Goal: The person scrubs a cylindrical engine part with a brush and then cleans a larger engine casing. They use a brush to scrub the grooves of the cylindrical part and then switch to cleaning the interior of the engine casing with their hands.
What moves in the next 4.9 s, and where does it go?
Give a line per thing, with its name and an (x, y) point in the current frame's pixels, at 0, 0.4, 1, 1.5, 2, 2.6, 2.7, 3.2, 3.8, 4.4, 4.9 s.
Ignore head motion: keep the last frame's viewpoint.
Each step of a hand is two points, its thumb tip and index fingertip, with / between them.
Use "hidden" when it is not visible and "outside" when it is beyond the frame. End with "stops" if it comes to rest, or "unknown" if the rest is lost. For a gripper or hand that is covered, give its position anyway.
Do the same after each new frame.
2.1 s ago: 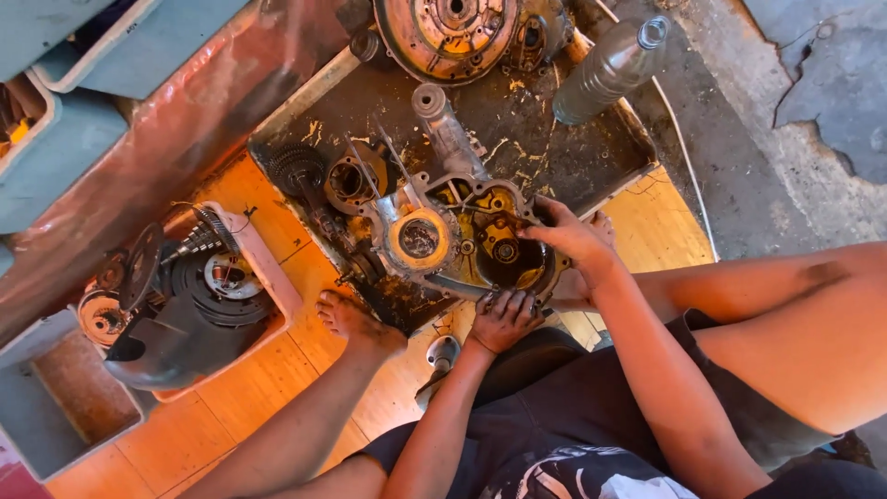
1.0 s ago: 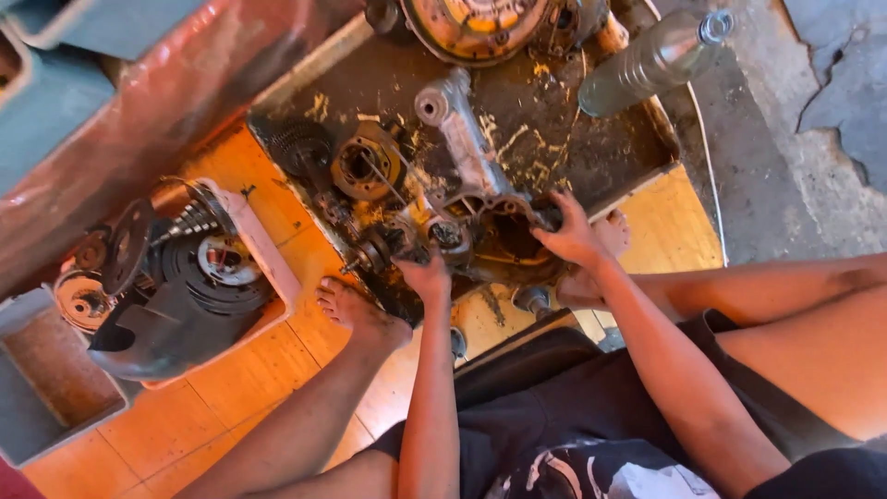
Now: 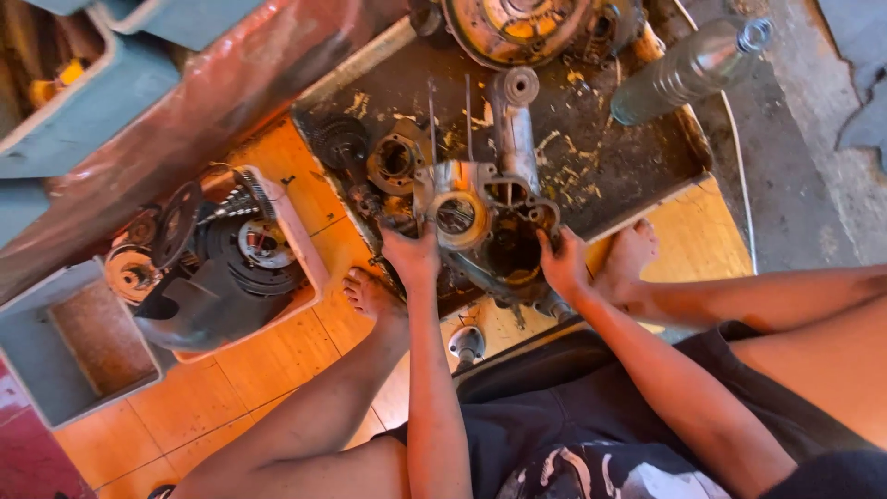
metal engine casing: (492, 219) (483, 233) (475, 232) (468, 235) (468, 235) (450, 242) (450, 243) (446, 241) (454, 239) stops
left hand: (424, 219)/(392, 216) (419, 228)/(397, 236) (376, 174)/(363, 167) (399, 153)/(385, 150) (389, 152)/(398, 160) (372, 170)/(379, 180) (374, 166)/(380, 175) (357, 173)/(355, 177) (370, 200)/(380, 230) (377, 207)/(396, 239) (375, 213)/(387, 236)
right hand: (542, 227)/(542, 238) (526, 237)/(540, 241) (517, 242)/(535, 237) (513, 246)/(530, 236) (516, 243)/(526, 242) (494, 255)/(511, 242) (493, 256)/(511, 242) (495, 263)/(506, 246) (501, 248)/(512, 239) (519, 212)/(523, 212) (498, 208)/(506, 196)

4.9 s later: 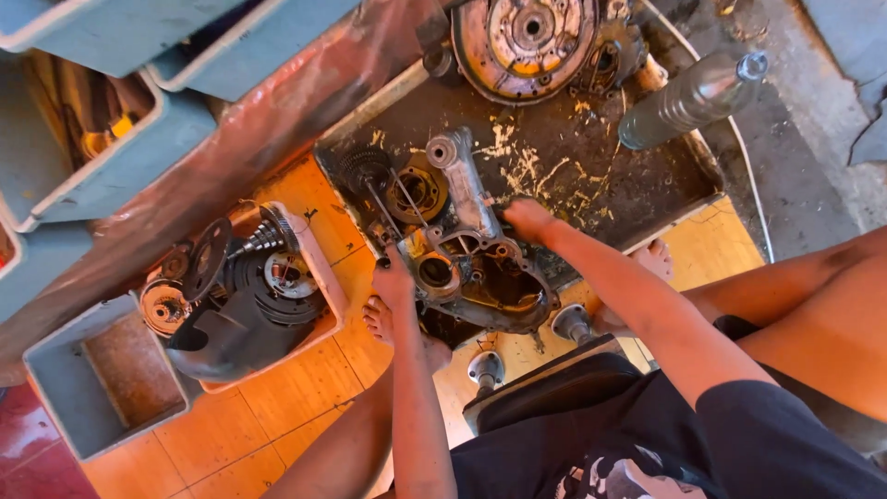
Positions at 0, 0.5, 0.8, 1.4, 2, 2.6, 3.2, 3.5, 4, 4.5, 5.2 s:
small cleaning brush: hidden hidden hidden (536, 241) (424, 283) (538, 298) (489, 315) (497, 310) (484, 306) (499, 291) (504, 285)
left hand: (387, 246)/(399, 268) (384, 248)/(395, 270) (384, 248)/(395, 269) (389, 231)/(390, 250) (389, 239)/(393, 252) (388, 242)/(387, 248) stops
right hand: (506, 236)/(513, 225) (501, 230)/(501, 222) (505, 216)/(498, 210) (565, 281)/(562, 274) (434, 332)/(429, 304) (568, 333)/(569, 324) (494, 329)/(503, 324) (498, 323)/(497, 328) (491, 314)/(494, 311) (497, 289)/(491, 294) (526, 326)/(519, 302)

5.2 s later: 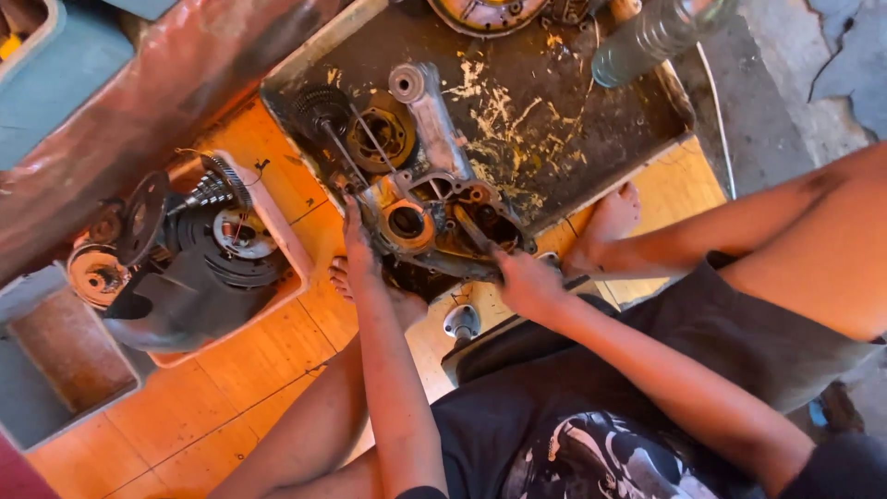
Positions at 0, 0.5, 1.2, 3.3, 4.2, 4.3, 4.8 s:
small cleaning brush: (477, 234) (486, 229) (509, 247) (509, 266) (483, 287) (495, 285) (474, 282)
right hand: (501, 275)/(494, 251) (536, 260)/(519, 249) (541, 278)/(516, 265) (489, 314)/(484, 309) (485, 309)/(470, 291) (489, 303)/(477, 276) (484, 295)/(471, 276)

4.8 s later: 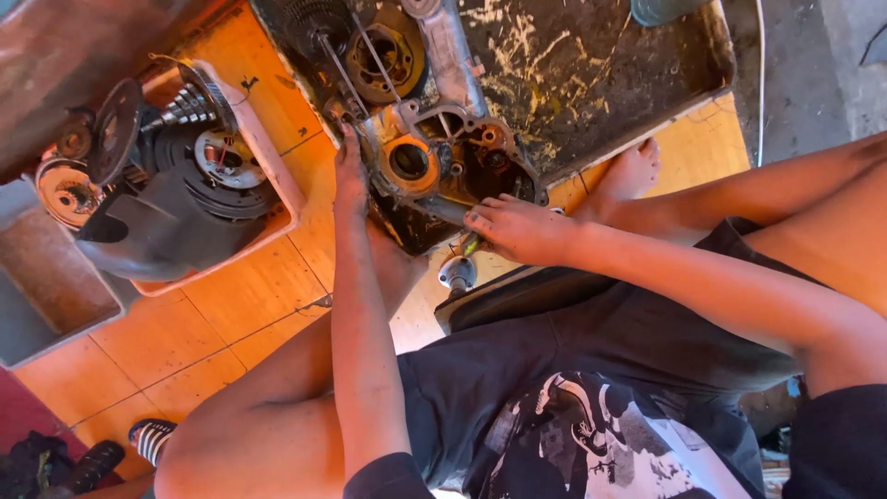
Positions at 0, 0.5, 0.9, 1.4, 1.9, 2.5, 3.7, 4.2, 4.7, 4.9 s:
small cleaning brush: (478, 231) (484, 224) (490, 181) (487, 212) (499, 232) (524, 204) (497, 222) (524, 248) (504, 230) (504, 222)
right hand: (487, 245)/(476, 225) (493, 237)/(476, 206) (487, 202)/(484, 178) (485, 230)/(483, 199) (517, 245)/(483, 230) (510, 266)/(495, 256) (499, 241)/(495, 234) (530, 244)/(508, 236) (509, 231)/(489, 217) (511, 231)/(499, 220)

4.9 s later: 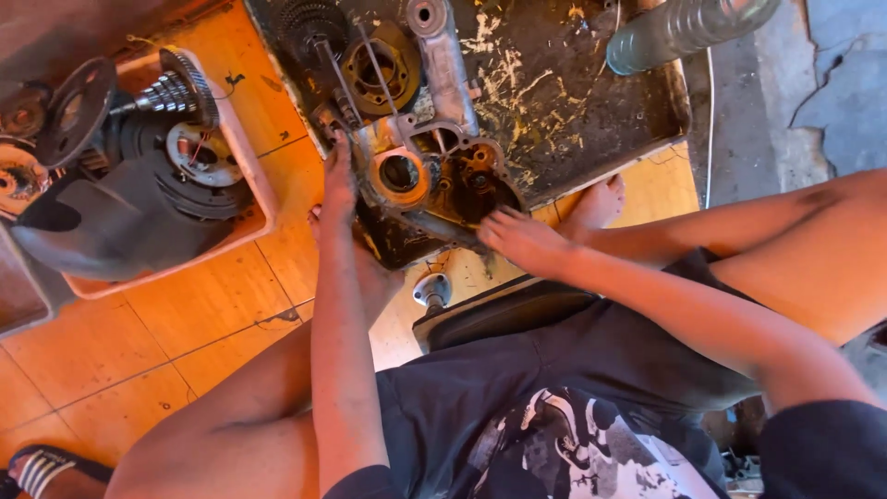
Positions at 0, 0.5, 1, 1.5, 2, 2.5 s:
small cleaning brush: (491, 238) (504, 234) (495, 230) (487, 243) (486, 235) (463, 222)
left hand: (341, 128)/(339, 144) (350, 130)/(347, 141) (347, 131)/(346, 141) (347, 127)/(345, 141) (349, 127)/(348, 141) (347, 151)/(352, 153)
right hand: (497, 247)/(486, 236) (510, 237)/(493, 227) (500, 233)/(492, 230) (503, 281)/(482, 260) (481, 247)/(478, 237) (508, 257)/(474, 245)

